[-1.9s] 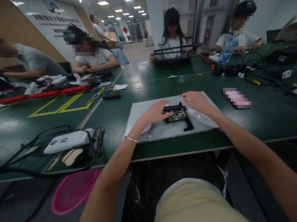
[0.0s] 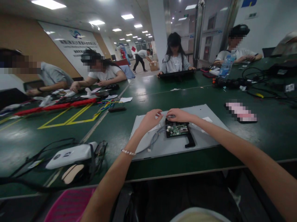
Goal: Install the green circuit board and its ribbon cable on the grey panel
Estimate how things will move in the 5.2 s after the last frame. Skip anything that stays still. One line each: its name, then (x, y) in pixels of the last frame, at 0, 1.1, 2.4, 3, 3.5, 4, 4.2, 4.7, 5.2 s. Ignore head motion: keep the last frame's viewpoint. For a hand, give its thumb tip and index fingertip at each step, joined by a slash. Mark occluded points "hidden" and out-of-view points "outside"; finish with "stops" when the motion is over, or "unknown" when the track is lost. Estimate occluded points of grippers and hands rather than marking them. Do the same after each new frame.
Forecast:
short white tape strip: (163, 114) (168, 116) (178, 116) (183, 112) (186, 109) (183, 112) (179, 114) (180, 118) (179, 117)
left hand: (162, 115)/(163, 113) (164, 121)/(165, 115) (174, 129)/(173, 117) (175, 129)/(175, 119) (174, 129)/(174, 120) unknown
right hand: (168, 119)/(166, 118) (173, 113)/(170, 114) (183, 115)/(179, 114) (180, 113)/(178, 114) (188, 110)/(187, 109) (184, 112)/(182, 111) (181, 114)/(179, 114) (181, 118)/(179, 119) (196, 113)/(193, 113)

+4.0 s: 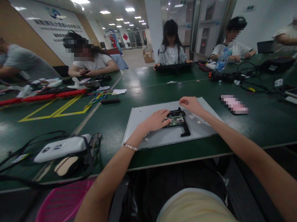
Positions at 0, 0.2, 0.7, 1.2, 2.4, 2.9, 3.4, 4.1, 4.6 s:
short white tape strip: (179, 104) (176, 106) (176, 110) stops
right hand: (181, 104)/(179, 104) (178, 106)/(175, 107) (177, 110)/(175, 112) (192, 106)/(189, 106) (191, 113)/(187, 111) (189, 115)/(187, 114) (188, 118)/(187, 117) stops

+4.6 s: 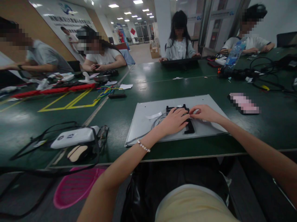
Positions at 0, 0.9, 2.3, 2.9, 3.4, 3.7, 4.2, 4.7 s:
long white tape strip: (154, 116) (154, 116) (156, 124) (156, 124) (155, 123) (153, 119) (152, 116) (152, 112)
left hand: (187, 122)/(191, 117) (147, 115)/(148, 115) (154, 122)/(157, 120) (153, 122)/(156, 120) (152, 121)/(155, 121) (150, 120)/(154, 120) (151, 118)/(152, 118) (154, 117)/(155, 114)
right hand: (191, 117)/(189, 116) (191, 112)/(188, 113) (163, 141)/(158, 131) (163, 139)/(159, 134) (163, 138)/(158, 133) (161, 136)/(156, 131) (157, 133)/(153, 127) (159, 131)/(155, 127)

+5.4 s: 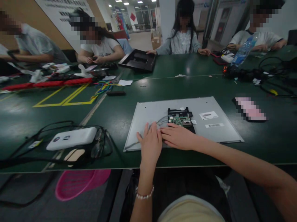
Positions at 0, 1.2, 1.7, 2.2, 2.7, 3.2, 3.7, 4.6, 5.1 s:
short white tape strip: (183, 109) (183, 109) (183, 109) (183, 109) (182, 108) (194, 99) (192, 104) stops
short white tape strip: (194, 122) (194, 122) (193, 119) (201, 115) stops
long white tape strip: hidden (155, 124) (151, 120) (143, 122) (141, 121) (143, 122) stops
left hand: (159, 132)/(159, 124) (163, 135)/(163, 125) (159, 132)/(165, 130) (147, 130)/(151, 127) (151, 132)/(153, 127) (152, 132)/(155, 128) (155, 134)/(158, 129) (161, 139)/(165, 131) (161, 139)/(166, 131)
right hand: (165, 142)/(160, 137) (199, 118)/(196, 114) (196, 123)/(192, 117) (203, 113)/(201, 110) (184, 111)/(182, 109) (197, 101)/(192, 101) (195, 106)/(191, 106) (195, 106)/(191, 104) (195, 106)/(192, 103)

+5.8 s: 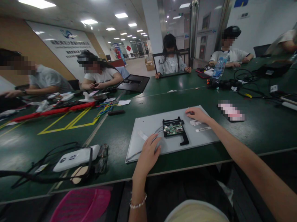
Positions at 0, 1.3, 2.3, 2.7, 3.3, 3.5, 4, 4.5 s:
short white tape strip: (187, 113) (188, 109) (173, 118) (176, 118) stops
short white tape strip: (193, 123) (193, 123) (193, 123) (193, 123) (193, 123) (193, 123) (193, 123) (187, 127)
left hand: (159, 146)/(162, 139) (159, 139)/(156, 130) (163, 148)/(164, 137) (163, 149)/(164, 138) (163, 148)/(165, 138) stops
right hand: (188, 115)/(185, 114) (190, 109)/(187, 109) (174, 116)/(172, 117) (177, 120)/(174, 121) (189, 118)/(186, 117) (192, 121)/(189, 119) (193, 125)/(191, 124) (187, 127)/(185, 128)

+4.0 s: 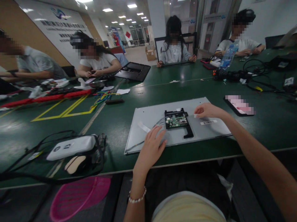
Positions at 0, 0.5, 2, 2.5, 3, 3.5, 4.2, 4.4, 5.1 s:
short white tape strip: (196, 115) (190, 119) (189, 121) stops
long white tape strip: (144, 127) (144, 127) hidden (142, 126) (142, 126) (149, 126) (159, 131) (160, 132) (157, 130)
left hand: (165, 141)/(167, 132) (165, 141)/(167, 131) (159, 131)/(155, 124) (148, 132)/(149, 133) (148, 132)/(150, 132) (156, 134)/(159, 133) (158, 133)/(159, 125) (159, 134)/(158, 125) (158, 134)/(155, 126)
right hand: (197, 117)/(195, 116) (191, 119)/(188, 120) (190, 112)/(190, 114) (188, 115)/(188, 117) stops

